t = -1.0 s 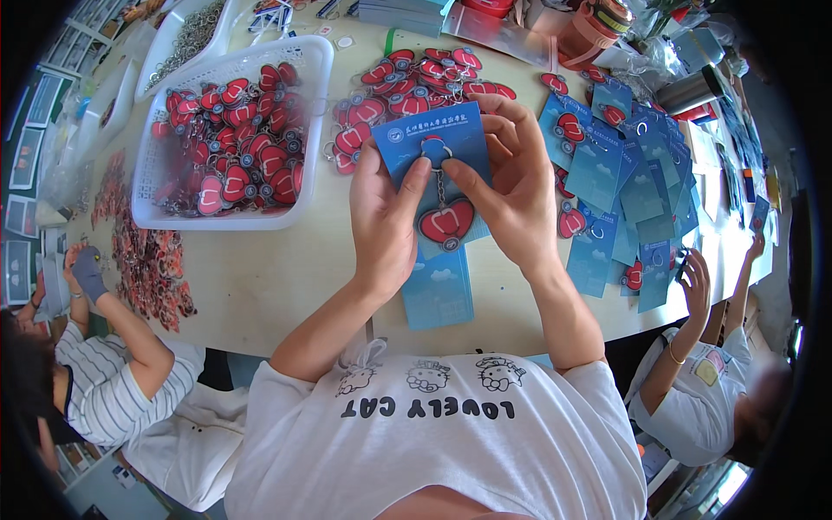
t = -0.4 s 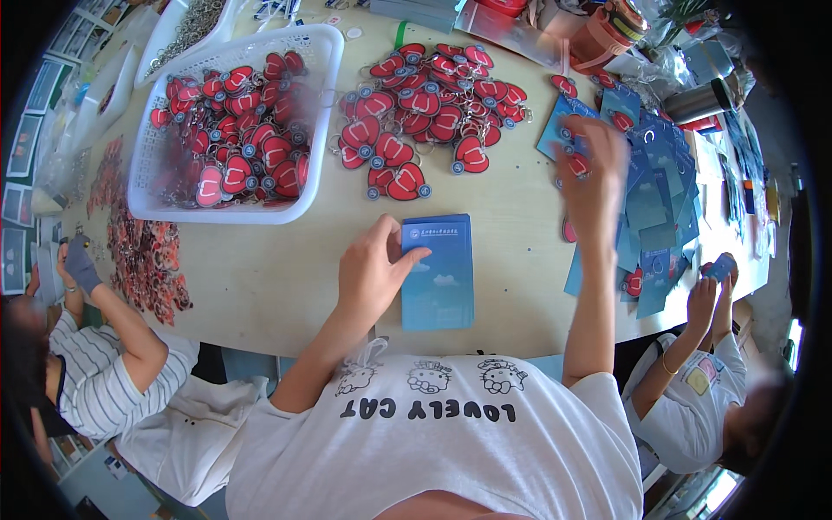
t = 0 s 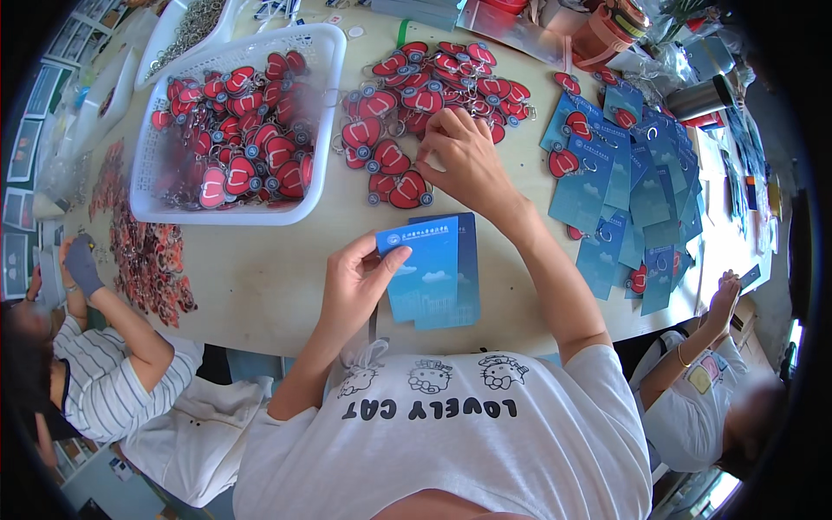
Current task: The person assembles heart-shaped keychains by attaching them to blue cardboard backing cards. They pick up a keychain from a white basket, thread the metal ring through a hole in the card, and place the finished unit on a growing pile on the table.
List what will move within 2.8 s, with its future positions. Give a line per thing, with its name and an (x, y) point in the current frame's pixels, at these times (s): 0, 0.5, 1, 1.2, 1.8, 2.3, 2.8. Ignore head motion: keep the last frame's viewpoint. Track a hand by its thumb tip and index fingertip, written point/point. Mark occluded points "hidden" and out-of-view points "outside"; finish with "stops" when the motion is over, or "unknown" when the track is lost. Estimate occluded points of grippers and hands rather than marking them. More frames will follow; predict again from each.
blue backing card: (421, 269) (365, 198) (362, 164) (406, 163) (443, 150) (482, 174) (590, 187)
red heart keychain: (474, 154) (477, 156) (472, 164) (467, 164) (447, 195) (457, 214) (557, 157)
blue backing card: (458, 292) (458, 292) (458, 292) (458, 292) (458, 292) (458, 292) (442, 274)
left hand: (406, 249)/(404, 246) (331, 191)/(335, 183) (344, 166)/(338, 155) (381, 155)/(380, 143) (427, 163)/(422, 138) (438, 193)/(418, 163) (430, 258)/(403, 250)
right hand: (426, 162)/(427, 154) (471, 163)/(472, 151) (455, 167)/(461, 155) (449, 170)/(457, 157) (462, 151)/(495, 125) (511, 158)/(538, 104) (474, 171)/(472, 148)

